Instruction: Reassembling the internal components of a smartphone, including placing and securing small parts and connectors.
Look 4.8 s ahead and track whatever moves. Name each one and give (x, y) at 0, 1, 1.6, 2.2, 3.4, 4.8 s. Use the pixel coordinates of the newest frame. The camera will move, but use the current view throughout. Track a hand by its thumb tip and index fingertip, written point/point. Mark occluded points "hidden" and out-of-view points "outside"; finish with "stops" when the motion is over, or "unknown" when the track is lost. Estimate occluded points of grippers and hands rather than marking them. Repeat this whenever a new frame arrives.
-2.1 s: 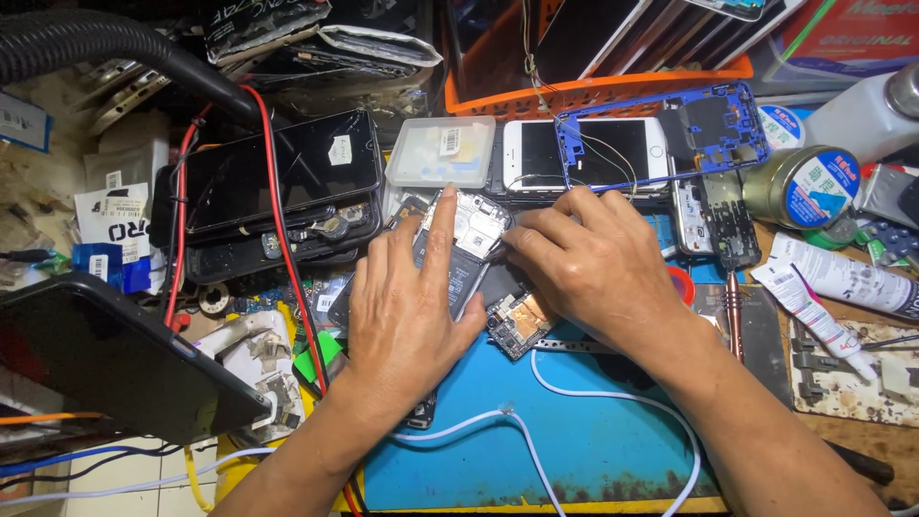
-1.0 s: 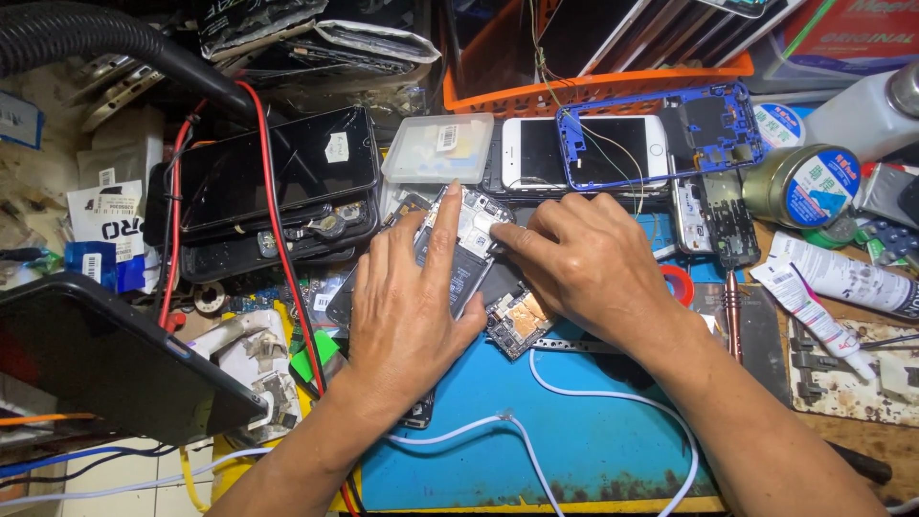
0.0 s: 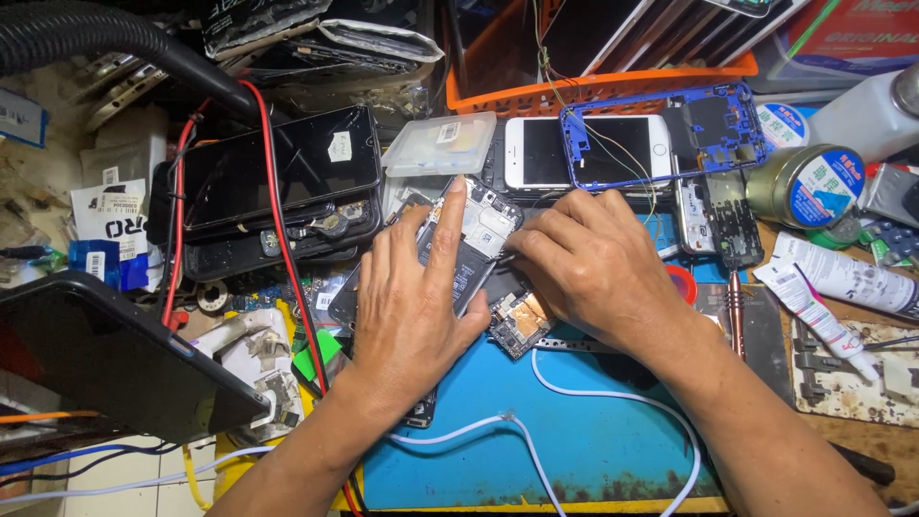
opened black smartphone chassis with battery: (452, 269) (452, 257) (439, 246) (458, 255) (478, 279) (485, 277)
phone motherboard with copper shield: (523, 319) (524, 314) (523, 336) (555, 332) (514, 214) (511, 225)
left hand: (478, 293)/(459, 184) (484, 290)/(435, 171) (472, 260)/(413, 166) (467, 255)/(451, 202) (473, 265)/(462, 238) (485, 270)/(444, 181)
right hand: (515, 246)/(515, 243) (560, 271)/(536, 241) (550, 339)/(555, 327) (600, 324)/(605, 309) (564, 220)/(570, 190) (554, 223)/(561, 196)

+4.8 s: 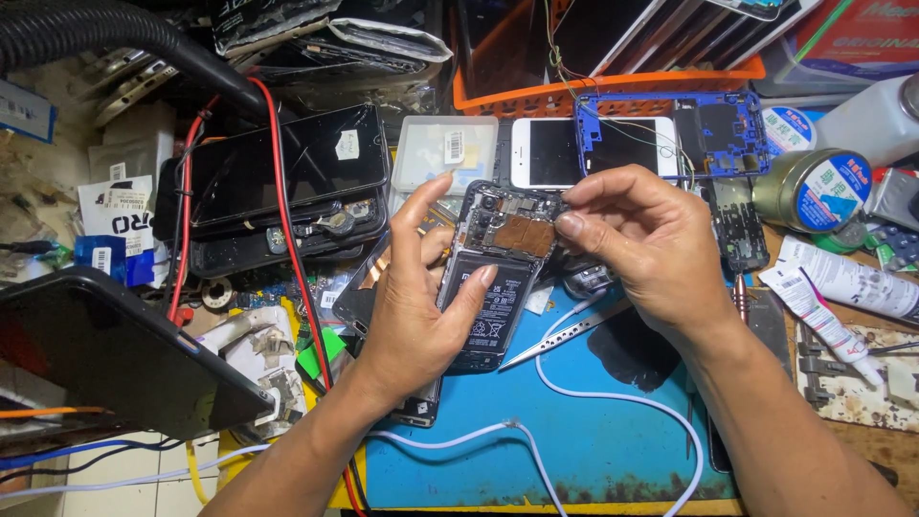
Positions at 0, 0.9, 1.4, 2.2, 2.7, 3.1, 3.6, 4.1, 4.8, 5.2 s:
phone motherboard with copper shield: (517, 227) (517, 227) (516, 230) (518, 230) (518, 229) (512, 229) (517, 237) (517, 238) (501, 240) (498, 234)
left hand: (491, 271)/(451, 182) (487, 267)/(467, 193) (492, 278)/(471, 202) (487, 270)/(467, 197) (487, 269)/(472, 196) (487, 274)/(468, 200) (477, 269)/(478, 213) (478, 274)/(479, 218) (488, 263)/(479, 222) (486, 259)/(460, 200)
right hand: (560, 225)/(568, 199) (564, 229)/(569, 203) (549, 227)/(566, 201) (560, 232)/(571, 213) (564, 231)/(573, 211) (552, 229)/(567, 205) (548, 229)/(567, 208) (543, 229)/(574, 209) (531, 249)/(535, 210) (558, 223)/(548, 207)

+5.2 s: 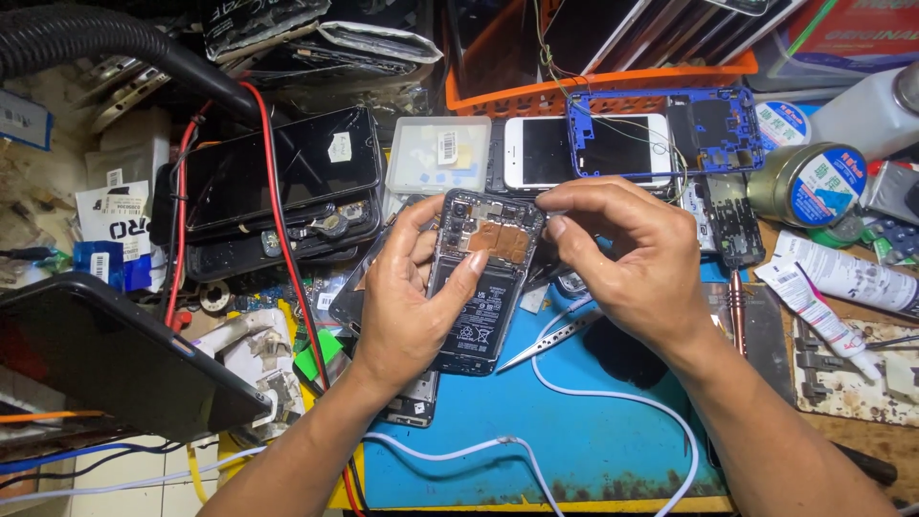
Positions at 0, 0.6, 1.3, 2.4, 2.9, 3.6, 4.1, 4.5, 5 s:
opened black smartphone chassis with battery: (480, 283) (471, 284) (462, 279) (445, 278) (455, 290) (458, 300) stops
phone motherboard with copper shield: (494, 233) (482, 232) (470, 226) (445, 225) (454, 232) stops
metal tweezers with perforated handle: (566, 330) (566, 330) (566, 330) (547, 342) (560, 290) (623, 194) (612, 228) (612, 230) (614, 241)
left hand: (482, 258)/(455, 199) (490, 265)/(452, 183) (483, 258)/(446, 181) (463, 243)/(435, 175) (464, 244)/(453, 188) stops
right hand: (554, 221)/(543, 205) (536, 238)/(524, 203) (540, 242)/(521, 215) (554, 361)/(533, 337) (549, 288)/(548, 221) (562, 238)/(545, 218) (555, 253)/(541, 242) (557, 254)/(542, 241) (557, 263)/(541, 251)

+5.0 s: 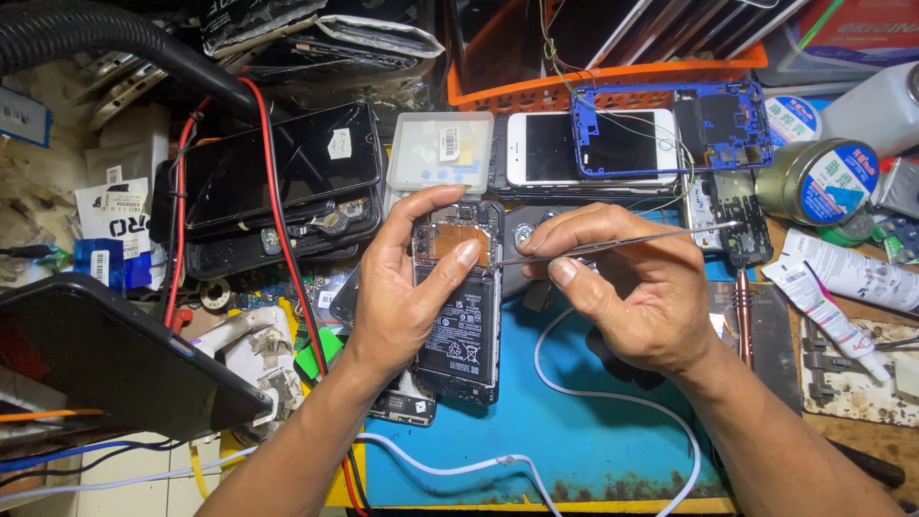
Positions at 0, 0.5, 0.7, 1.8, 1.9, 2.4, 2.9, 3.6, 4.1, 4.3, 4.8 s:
phone motherboard with copper shield: (457, 236) (460, 238) (458, 238) (451, 242) (448, 246) stops
metal tweezers with perforated handle: (616, 243) (617, 241) (614, 243) (609, 242) (607, 248) (596, 268) (590, 283) (561, 338) (580, 229) (573, 221) (574, 216)
left hand: (469, 246)/(459, 191) (475, 249)/(474, 199) (472, 247)/(469, 198) (474, 252)/(450, 201) (480, 255)/(447, 209) (482, 248)/(434, 212) stops
right hand: (559, 263)/(542, 251) (555, 261)/(538, 250) (551, 257)/(537, 248) (545, 265)/(525, 253) (541, 265)/(522, 258) (528, 279)/(508, 265) (523, 286)/(507, 267) (503, 308)/(494, 289) (531, 245)/(510, 254) (533, 242)/(514, 245) (537, 239)/(519, 241)

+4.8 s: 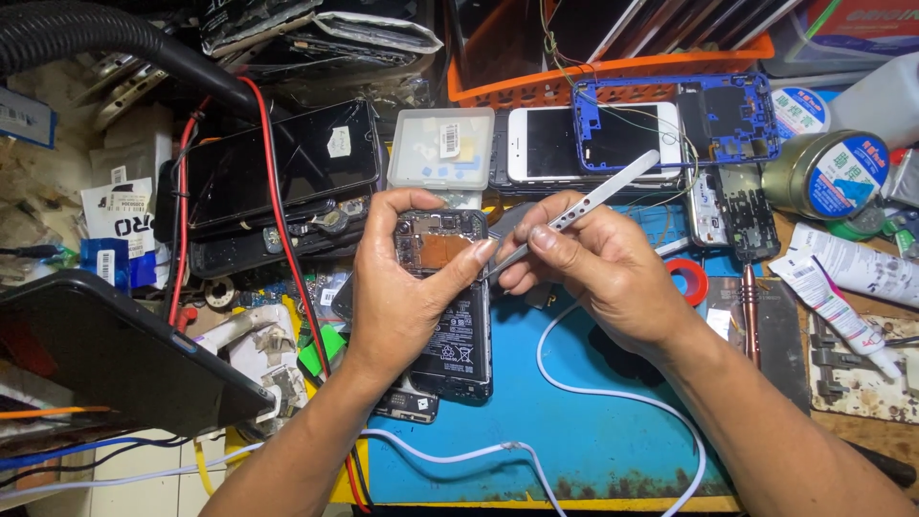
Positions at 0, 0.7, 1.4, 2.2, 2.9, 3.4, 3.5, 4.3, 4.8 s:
opened black smartphone chassis with battery: (447, 306) (466, 302) (476, 304) (487, 303) (498, 310) (498, 311) (499, 310) (481, 305) (484, 305)
phone motherboard with copper shield: (441, 244) (471, 247) (475, 249) (485, 249) (500, 253) (502, 252) (502, 251) (489, 243) (493, 245)
metal tweezers with perforated handle: (574, 213) (571, 217) (571, 218) (575, 220) (570, 220) (568, 219) (571, 219) (585, 228) (584, 229)
left hand: (481, 246)/(438, 208) (467, 264)/(453, 195) (483, 250)/(471, 207) (488, 258)/(490, 221) (500, 272)/(508, 246) (497, 273)/(508, 243) (497, 275)/(510, 241) (487, 260)/(489, 188) (496, 269)/(503, 196)
right hand: (537, 236)/(519, 238) (516, 245)/(519, 210) (524, 239)/(516, 224) (528, 242)/(531, 228) (508, 244)/(525, 227) (508, 249)/(525, 224) (510, 248)/(523, 223) (525, 233)/(534, 203) (533, 231)/(538, 211)

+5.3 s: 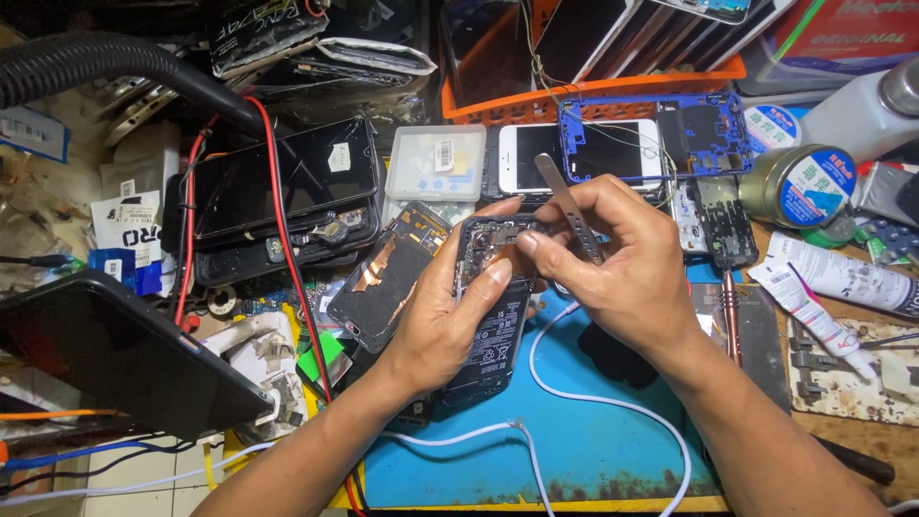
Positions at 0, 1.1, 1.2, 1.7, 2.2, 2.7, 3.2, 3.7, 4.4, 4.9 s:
opened black smartphone chassis with battery: (487, 310) (492, 312) (490, 312) (482, 306) (468, 296) (465, 294) (468, 299) (465, 295) (475, 310) (479, 313)
phone motherboard with copper shield: (501, 247) (503, 249) (501, 249) (490, 251) (468, 231) (463, 234) (469, 238) (463, 234) (478, 255) (482, 258)
metal tweezers with perforated handle: (574, 217) (579, 210) (579, 214) (574, 213) (613, 208) (573, 233) (565, 233) (566, 236) (565, 231) (569, 228)
left hand: (506, 263)/(515, 206) (506, 265)/(525, 213) (503, 266)/(522, 217) (494, 270)/(510, 250) (467, 243)/(495, 234) (460, 247)/(473, 228) (466, 252)/(481, 239) (458, 246)/(472, 235) (478, 265)/(489, 263) (481, 267)/(494, 262)
right hand: (526, 236)/(547, 223) (514, 244)/(550, 228) (513, 243)/(549, 227) (525, 245)/(529, 217) (610, 184)/(565, 200) (506, 260)/(527, 237) (515, 253)/(531, 259) (519, 262)/(538, 273) (513, 260)/(526, 249) (515, 251)/(520, 237)

